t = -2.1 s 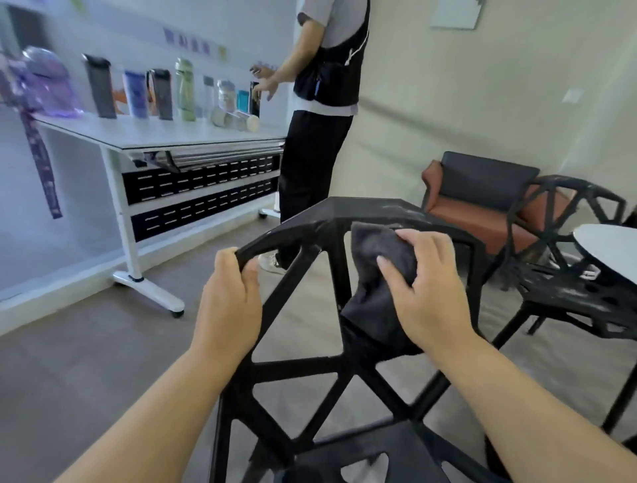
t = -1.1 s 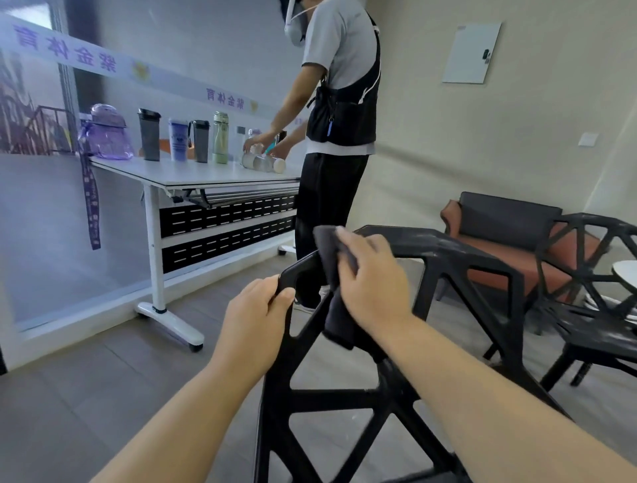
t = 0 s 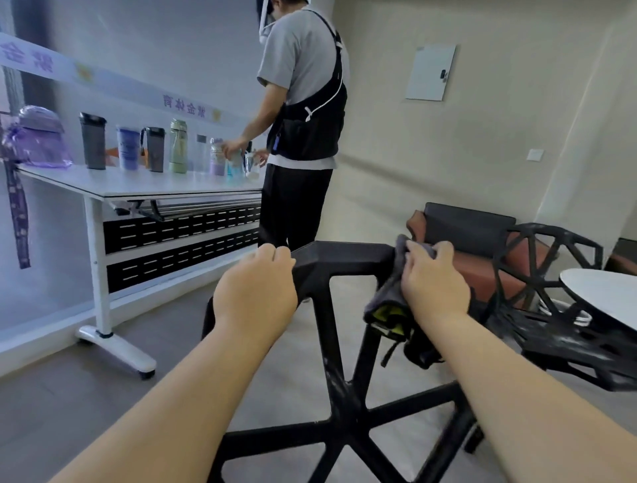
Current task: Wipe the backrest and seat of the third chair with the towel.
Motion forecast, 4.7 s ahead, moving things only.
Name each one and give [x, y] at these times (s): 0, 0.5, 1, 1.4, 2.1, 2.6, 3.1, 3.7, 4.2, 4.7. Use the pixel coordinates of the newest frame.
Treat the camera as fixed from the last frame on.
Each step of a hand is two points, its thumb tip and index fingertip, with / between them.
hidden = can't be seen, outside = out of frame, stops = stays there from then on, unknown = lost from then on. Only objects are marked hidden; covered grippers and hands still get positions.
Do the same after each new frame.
dark gray towel with yellow underside: [400, 304] [392, 301] [427, 321] [435, 330] [416, 350] [434, 321] [445, 382] [373, 381] [367, 371] [365, 431]
left hand: [283, 259]/[283, 256] [282, 265]/[272, 277] [333, 268]/[309, 226] [319, 293]/[337, 257] [328, 300]/[318, 300] [331, 298]/[315, 303] [332, 303]/[316, 307] [285, 310]/[305, 262] [261, 346]/[267, 293] [237, 370]/[258, 313]
right hand: [410, 255]/[409, 241] [398, 248]/[400, 247] [446, 270]/[445, 263] [455, 290]/[466, 272] [422, 331]/[425, 304] [452, 277]/[459, 262] [473, 350]/[480, 338] [372, 352]/[370, 330] [358, 375]/[374, 346] [355, 379]/[356, 351]

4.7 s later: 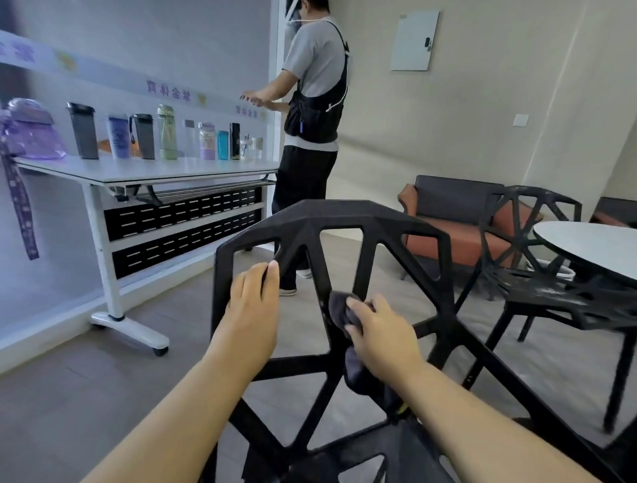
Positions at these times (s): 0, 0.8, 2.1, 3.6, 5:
dark gray towel with yellow underside: [358, 354] [340, 336] [281, 330] [245, 337] [253, 420]
left hand: [248, 309]/[261, 263] [262, 323]/[224, 312] [227, 333]/[232, 319] [192, 389]/[218, 364] [217, 355]/[223, 353]
right hand: [348, 314]/[348, 293] [336, 367]/[319, 336] [269, 286]/[274, 257] [226, 298]/[218, 268] [245, 373]/[251, 336]

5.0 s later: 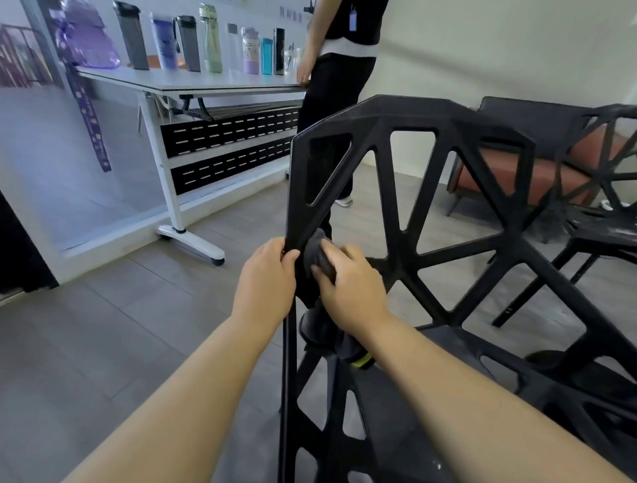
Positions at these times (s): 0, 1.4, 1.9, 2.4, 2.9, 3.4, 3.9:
dark gray towel with yellow underside: [322, 302] [408, 292] [387, 290] [436, 286] [422, 284] [493, 272] [469, 311]
left hand: [292, 245]/[294, 245] [345, 258]/[347, 253] [347, 256]/[344, 259] [367, 253]/[358, 248] [387, 254]/[376, 259] [374, 268]/[370, 274] [375, 266]/[370, 273]
right hand: [316, 263]/[320, 233] [411, 291]/[416, 259] [384, 280]/[390, 255] [445, 259]/[453, 233] [415, 264]/[421, 244] [506, 241]/[518, 226] [484, 295]/[494, 267]

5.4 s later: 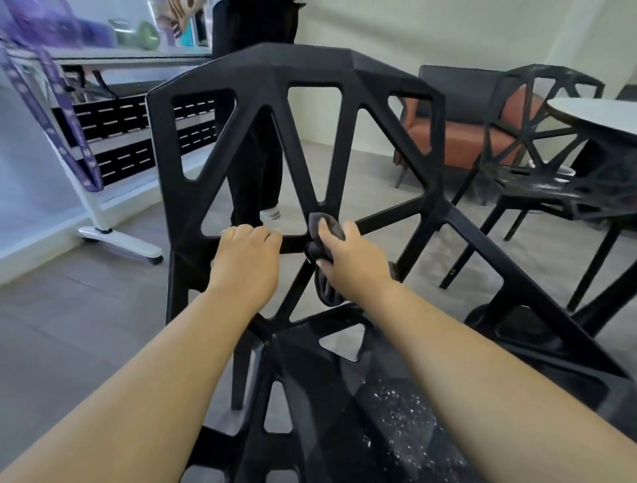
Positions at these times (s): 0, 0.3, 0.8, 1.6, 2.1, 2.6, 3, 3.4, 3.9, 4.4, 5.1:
dark gray towel with yellow underside: [324, 259] [370, 313] [313, 292] [279, 331] [217, 264] [279, 334] [268, 343] [294, 322] [299, 304] [273, 259] [236, 274]
left hand: [272, 247]/[278, 228] [272, 248]/[279, 231] [200, 284]/[214, 249] [181, 262]/[171, 245] [157, 259]/[173, 253] [160, 257]/[175, 250] [165, 254]/[182, 245] [202, 232]/[222, 236] [230, 209]/[245, 220] [223, 261]/[233, 243] [215, 282]/[234, 284]
right hand: [318, 256]/[319, 217] [369, 297]/[378, 268] [302, 268]/[324, 236] [266, 318]/[269, 281] [212, 280]/[218, 223] [280, 323]/[266, 300] [266, 334]/[259, 304] [293, 318]/[292, 286] [303, 299]/[295, 273] [269, 236]/[271, 199] [208, 248]/[206, 218]

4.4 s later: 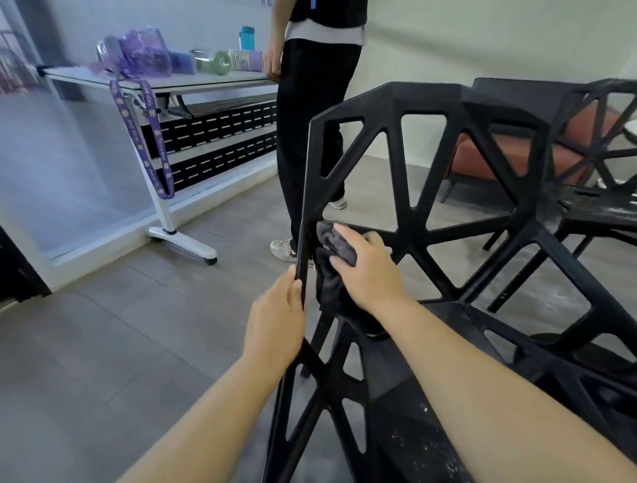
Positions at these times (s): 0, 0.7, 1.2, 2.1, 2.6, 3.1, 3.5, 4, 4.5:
dark gray towel with yellow underside: [335, 274] [305, 287] [314, 377] [302, 443] [289, 459] [342, 415] [342, 349] [350, 350] [325, 402]
left hand: [296, 274]/[303, 258] [288, 292]/[303, 295] [275, 336]/[292, 341] [285, 353]/[299, 337] [287, 350]/[292, 343] [295, 324]/[281, 348] stops
right hand: [334, 253]/[336, 220] [284, 262]/[282, 235] [298, 359]/[295, 328] [288, 450]/[291, 403] [293, 481]/[279, 450] [348, 346]/[338, 343] [337, 300]/[350, 302] [352, 319]/[352, 307] [319, 371]/[321, 343]

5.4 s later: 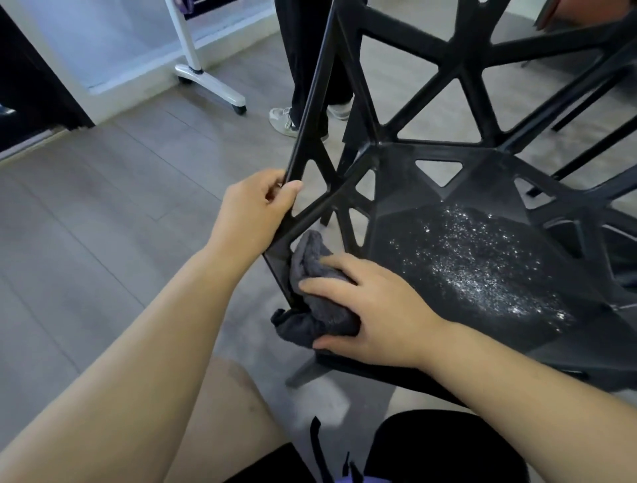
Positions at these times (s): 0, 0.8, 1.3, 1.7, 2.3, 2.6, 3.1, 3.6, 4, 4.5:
dark gray towel with yellow underside: [315, 294] [373, 145] [473, 159] [389, 164] [385, 189] [513, 175] [429, 207] [390, 219] [495, 226] [533, 244]
left hand: [297, 177]/[294, 194] [361, 169]/[353, 166] [353, 168]/[350, 163] [355, 164]/[352, 165] [357, 176]/[351, 168] [358, 180]/[360, 159] [360, 178]/[365, 154] [360, 179]/[365, 153] [360, 190]/[363, 165] [399, 220]/[395, 208]
right hand: [312, 340]/[300, 278] [365, 154]/[370, 132] [481, 151]/[493, 144] [400, 165]/[395, 155] [381, 204]/[380, 181] [502, 180]/[515, 158] [425, 217]/[417, 197] [385, 226]/[392, 196] [482, 228]/[517, 211] [521, 248]/[552, 229]

